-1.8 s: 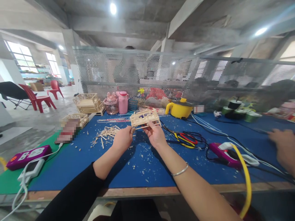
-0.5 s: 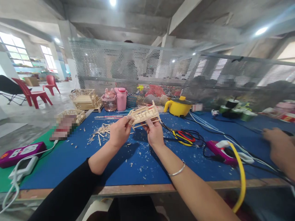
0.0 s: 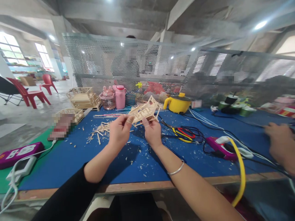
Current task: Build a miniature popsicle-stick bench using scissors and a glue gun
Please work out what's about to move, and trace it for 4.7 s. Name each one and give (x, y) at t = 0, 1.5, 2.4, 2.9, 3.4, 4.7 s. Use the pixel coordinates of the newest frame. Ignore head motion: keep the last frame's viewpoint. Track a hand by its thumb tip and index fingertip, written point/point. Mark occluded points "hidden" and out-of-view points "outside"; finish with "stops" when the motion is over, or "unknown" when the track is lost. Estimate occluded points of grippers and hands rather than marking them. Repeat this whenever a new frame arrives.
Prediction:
miniature wooden stick bench: (145, 111) (130, 115) (125, 117) (135, 127) (138, 124) (138, 128)
left hand: (132, 117)/(132, 123) (123, 112)/(131, 116) unknown
right hand: (143, 117)/(141, 117) (123, 138)/(117, 130) (135, 140)/(125, 136) (141, 123)/(136, 120) (143, 118)/(136, 118) (141, 122)/(135, 122)

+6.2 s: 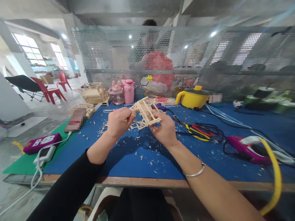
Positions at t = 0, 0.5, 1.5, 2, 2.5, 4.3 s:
miniature wooden stick bench: (145, 114) (157, 112) (164, 104) (152, 106) (145, 109) (143, 120)
left hand: (135, 110)/(127, 121) (100, 98)/(105, 102) (125, 105)/(129, 115) (142, 109)/(140, 117) (132, 112)/(131, 114) (111, 104)/(115, 113)
right hand: (151, 121)/(149, 116) (160, 114)/(160, 109) (168, 108)/(168, 102) (157, 109)/(153, 109) (166, 106)/(157, 112) (156, 116)/(152, 116)

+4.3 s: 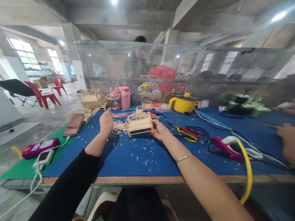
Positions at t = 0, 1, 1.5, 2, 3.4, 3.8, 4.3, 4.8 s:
miniature wooden stick bench: (139, 124) (145, 128) (145, 128) (145, 128) (133, 120) (131, 121) (130, 122) (115, 113)
left hand: (109, 109)/(113, 118) (123, 116)/(124, 114) (111, 117)/(117, 115) unknown
right hand: (150, 121)/(147, 121) (124, 113)/(127, 108) (119, 137)/(115, 138) (185, 153)/(182, 137) (151, 117)/(152, 105) (143, 132)/(139, 129) (142, 132)/(140, 131) (147, 117)/(148, 119)

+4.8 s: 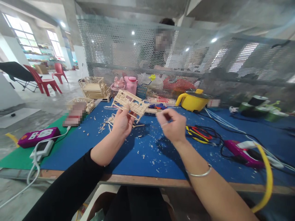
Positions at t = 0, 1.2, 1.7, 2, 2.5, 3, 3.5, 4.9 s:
miniature wooden stick bench: (130, 105) (137, 100) (149, 113) (165, 132) (166, 105) (148, 100) (137, 99) (168, 105)
left hand: (130, 103)/(128, 105) (138, 108)/(134, 109) (131, 109)/(136, 109) (142, 117)/(149, 120) (155, 122)/(152, 115) (138, 105)/(139, 107) (129, 104)/(130, 104) (131, 105)/(135, 113)
right hand: (160, 112)/(161, 115) (150, 120)/(151, 127) (178, 106)/(178, 102) (160, 123)/(152, 112) (164, 109)/(164, 111) (161, 110)/(161, 105) (148, 124)/(145, 126) (168, 107)/(165, 108)

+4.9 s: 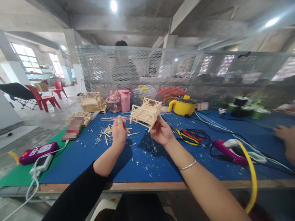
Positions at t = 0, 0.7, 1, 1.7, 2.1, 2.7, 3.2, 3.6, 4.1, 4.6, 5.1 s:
miniature wooden stick bench: (146, 114) (147, 112) (146, 115) (144, 122) (131, 114) (133, 117) (131, 115) (125, 112) (129, 114) (121, 112) (129, 113)
left hand: (122, 116)/(127, 122) (139, 122)/(138, 122) (123, 114)/(124, 118) (132, 119)/(139, 119) (124, 116)/(128, 116) (128, 118)/(130, 119) (123, 116)/(126, 116) (118, 115)/(120, 116) (125, 116)/(125, 117) (117, 113)/(118, 115) (121, 115)/(124, 115)
right hand: (156, 115)/(152, 116) (154, 115)/(151, 117) (155, 115)/(152, 117) (150, 120)/(143, 122) (152, 116)/(141, 126) (146, 119)/(143, 130) (142, 123)/(144, 131) (139, 137)/(140, 137) (142, 124)/(142, 126) (142, 132)/(141, 134) (146, 119)/(144, 120)

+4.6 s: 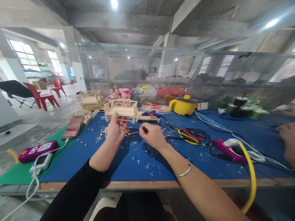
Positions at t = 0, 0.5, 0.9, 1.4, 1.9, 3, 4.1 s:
miniature wooden stick bench: (121, 110) (129, 112) (133, 110) (133, 111) (129, 114) (137, 112) (139, 115)
left hand: (117, 112)/(119, 114) (122, 114)/(125, 114) (127, 114)/(129, 113) (126, 114)/(129, 112) (120, 115)/(124, 113) (134, 118)/(134, 115) (136, 121)/(138, 125)
right hand: (143, 131)/(142, 133) (147, 118)/(144, 119) (149, 118)/(149, 119) (147, 119)/(149, 121) (148, 120)/(146, 120) stops

